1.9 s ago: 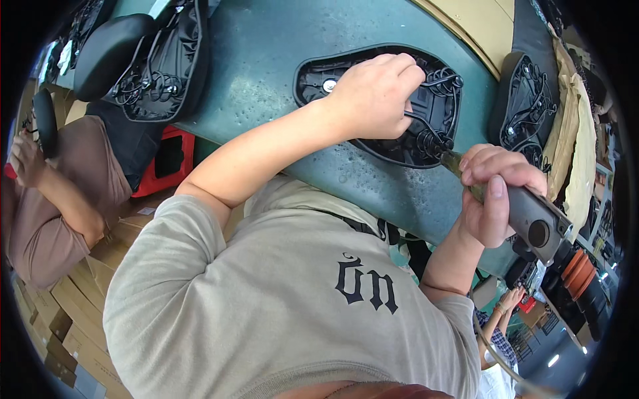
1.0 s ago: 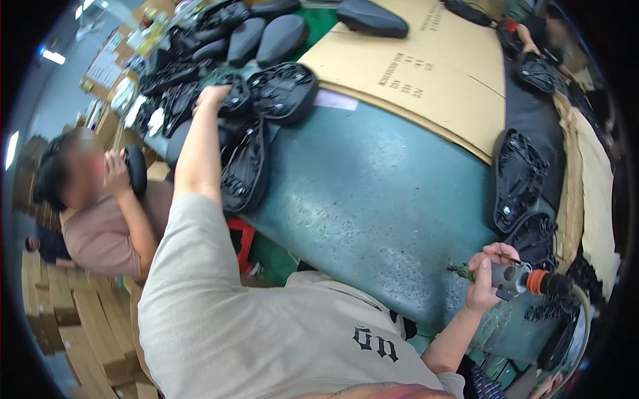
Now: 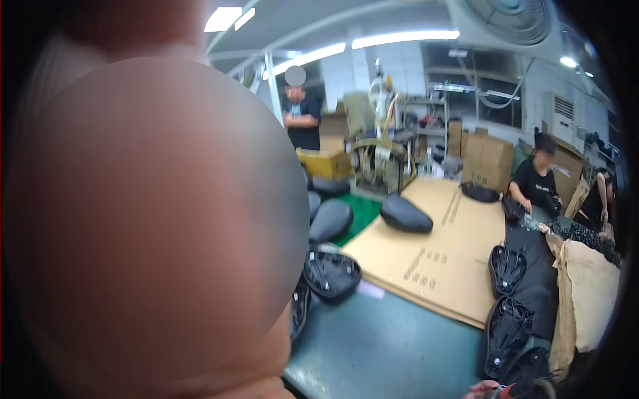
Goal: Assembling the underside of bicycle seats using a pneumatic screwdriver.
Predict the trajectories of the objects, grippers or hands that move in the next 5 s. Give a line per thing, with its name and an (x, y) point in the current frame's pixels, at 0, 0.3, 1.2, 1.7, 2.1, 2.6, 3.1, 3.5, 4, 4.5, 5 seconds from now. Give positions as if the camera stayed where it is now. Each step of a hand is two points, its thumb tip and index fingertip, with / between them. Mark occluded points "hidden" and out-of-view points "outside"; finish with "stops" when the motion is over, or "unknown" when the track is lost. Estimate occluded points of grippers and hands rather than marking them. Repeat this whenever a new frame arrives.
pneumatic screwdriver: (504, 393) (504, 396) outside (507, 387) (506, 353) (494, 350) outside outside outside outside (477, 398)
black bicycle seat: (507, 334) (507, 334) (507, 334) (507, 334) (507, 334) (507, 334) (443, 386) (448, 386) (452, 388) (438, 388) (406, 374)
left hand: (213, 127)/(159, 27) (135, 228)/(70, 195) (334, 224)/(331, 197) (238, 315)/(234, 305) (218, 332)/(217, 329) (324, 381)/(324, 379) (416, 391)/(409, 377) (416, 392)/(409, 372) (419, 393)/(419, 376) (409, 378)/(412, 368) (418, 384)/(421, 355)
right hand: (475, 396)/(481, 384) (479, 389)/(483, 379) (470, 396)/(475, 385) (482, 380)/(495, 368) (489, 355)/(498, 349) (475, 357)/(482, 352) outside/(473, 395) outside/(444, 394) outside outside/(458, 395) (455, 392)/(478, 378)

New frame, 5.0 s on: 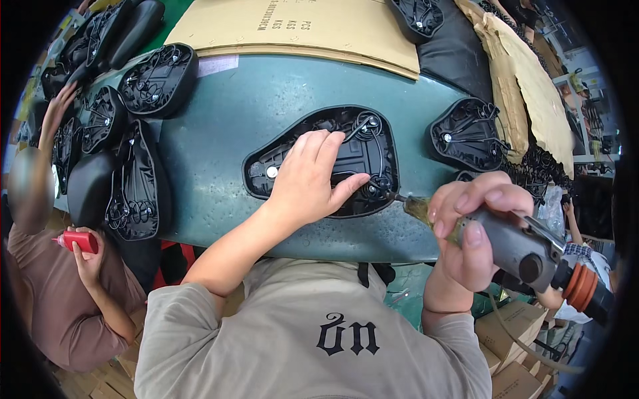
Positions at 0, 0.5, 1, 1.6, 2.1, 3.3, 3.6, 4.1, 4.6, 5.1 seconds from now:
pneumatic screwdriver: (511, 249) (459, 225) (523, 247) (514, 180) (467, 134) (509, 190) (505, 199) (484, 208) (435, 217) (478, 255)
black bicycle seat: (329, 162) (321, 164) (307, 187) (303, 184) (307, 180) (68, 188) (95, 188) (80, 177) (93, 189) (93, 189)
black bicycle seat: hidden hidden (448, 179) hidden hidden hidden hidden (487, 221) (459, 212) (403, 197)
left hand: (358, 178)/(341, 133) (361, 183)/(340, 134) (312, 174)/(317, 164) (307, 169)/(316, 163) (310, 173)/(321, 159) (65, 188)/(60, 208) (81, 174)/(87, 199) (84, 181)/(81, 193) (325, 201)/(333, 177) (356, 232)/(348, 196)
right hand: (467, 230)/(495, 197) (400, 210)/(423, 190) (490, 235)/(516, 186) (481, 170)/(489, 127) (423, 138)/(424, 118) (490, 178)/(492, 161) (485, 186)/(488, 174) (464, 206)/(471, 197) (407, 231)/(413, 217) (427, 242)/(462, 212)

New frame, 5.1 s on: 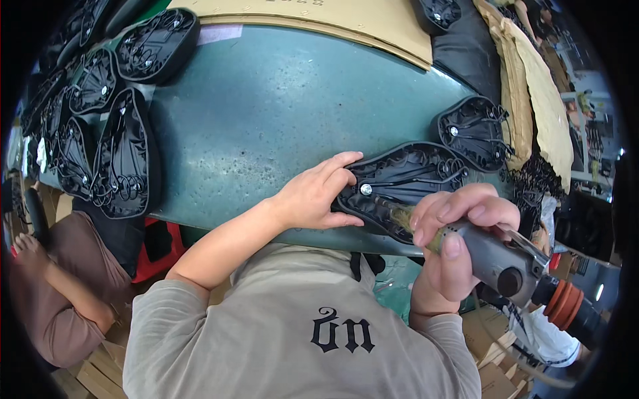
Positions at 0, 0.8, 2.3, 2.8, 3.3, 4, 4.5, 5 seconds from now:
pneumatic screwdriver: (494, 262) (456, 233) (463, 259) (535, 263) (495, 188) (485, 188) (494, 189) (491, 164)
black bicycle seat: (407, 188) (401, 192) (326, 167) (320, 170) (321, 168) (226, 82) (104, 67) (102, 92)
left hand: (355, 219)/(350, 181) (356, 223)/(348, 185) (340, 163)/(343, 138) (307, 161)/(329, 150) (313, 164)/(336, 142) (190, 85)/(180, 66) (106, 70)/(82, 89) (236, 96)/(226, 69)
right hand: (444, 242)/(482, 214) (388, 221)/(415, 202) (403, 239)/(433, 222) (513, 257)/(542, 212) (453, 185)/(463, 158) (460, 175)/(473, 156) (471, 172)/(481, 160) (477, 150)/(478, 139)

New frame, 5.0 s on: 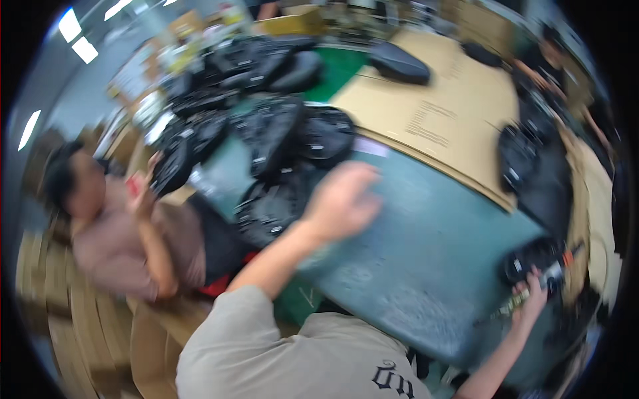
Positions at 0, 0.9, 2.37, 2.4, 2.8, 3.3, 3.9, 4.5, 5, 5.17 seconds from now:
pneumatic screwdriver: (539, 285) (507, 300) (482, 262) (491, 275) (516, 336) (509, 322) (490, 309) (488, 307) (524, 325) (525, 300)
black bicycle seat: (532, 262) (464, 272) (458, 285) (456, 283) (425, 264) (417, 270) (425, 280) (426, 278) (407, 275) (408, 275)
left hand: (369, 201)/(369, 181) (409, 296)/(424, 282) (404, 291)/(417, 280) (399, 289)/(412, 278) (402, 269)/(416, 236) (421, 263)/(428, 245) (418, 259)/(426, 247) (418, 264)/(428, 247) (399, 256)/(419, 252) (399, 255)/(417, 252)
right hand: (529, 273)/(533, 264) (477, 284)/(503, 263) (448, 258)/(458, 224) (464, 270)/(473, 231) (498, 325)/(526, 298) (492, 315)/(519, 289) (470, 301)/(495, 280) (466, 297)/(483, 289) (518, 328)/(539, 288) (509, 294)/(525, 258)

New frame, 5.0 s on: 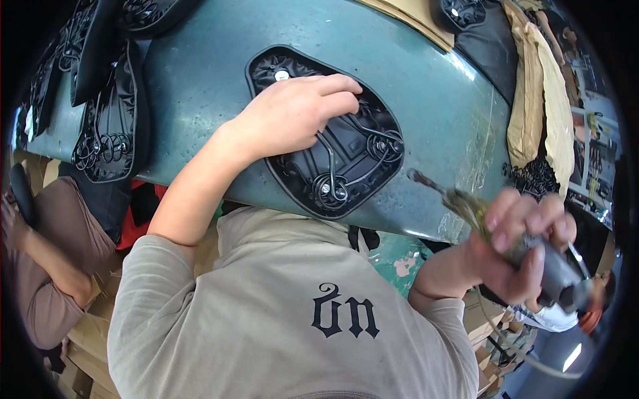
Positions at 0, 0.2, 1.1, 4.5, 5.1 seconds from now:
pneumatic screwdriver: (544, 267) (549, 231) (534, 218) (558, 119) (581, 210)
black bicycle seat: (327, 133) (330, 133) (345, 156) (193, 58) (193, 58)
left hand: (316, 117)/(348, 108) (315, 116)/(344, 109) (344, 153)/(368, 146) unknown
right hand: (534, 265)/(567, 222) (524, 210)/(552, 166) (504, 219)/(533, 158) (575, 152)/(577, 151) (568, 269)/(575, 269)

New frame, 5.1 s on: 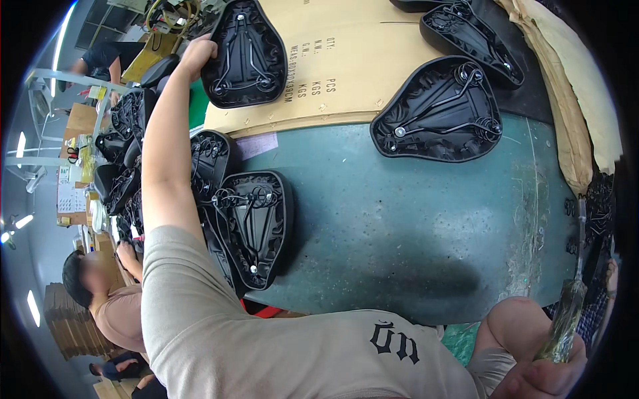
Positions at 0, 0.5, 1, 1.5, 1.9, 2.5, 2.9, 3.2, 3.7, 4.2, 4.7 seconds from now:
pneumatic screwdriver: (556, 349) (537, 396) (508, 388) (499, 245) (503, 236) stops
black bicycle seat: (243, 55) (188, 57) (189, 95) (189, 95) (189, 95) (189, 95) (189, 95) hidden hidden hidden hidden
black bicycle seat: (441, 110) (441, 110) (441, 110) (441, 110) (441, 110) (441, 110) (445, 136) (427, 202) (425, 200) (430, 200) (432, 201)
small silver nut: (392, 147) (392, 147) (411, 185) (427, 224) (436, 254) (478, 363) (447, 379) (401, 258) (391, 263) hidden hidden
left hand: (210, 52)/(218, 41) (178, 70)/(186, 67) (393, 150)/(384, 140) (391, 133)/(379, 132) (431, 242)/(431, 248) (402, 158)/(379, 107) (411, 192)/(383, 144) (404, 278)/(379, 240) (404, 279)/(390, 252) stops
right hand: outside outside outside (490, 249)/(510, 231) (445, 265)/(446, 252) (495, 345)/(486, 334) (464, 360)/(461, 346) (408, 263)/(406, 252) (408, 262)/(405, 253) (405, 251)/(422, 253) (407, 256)/(412, 253)

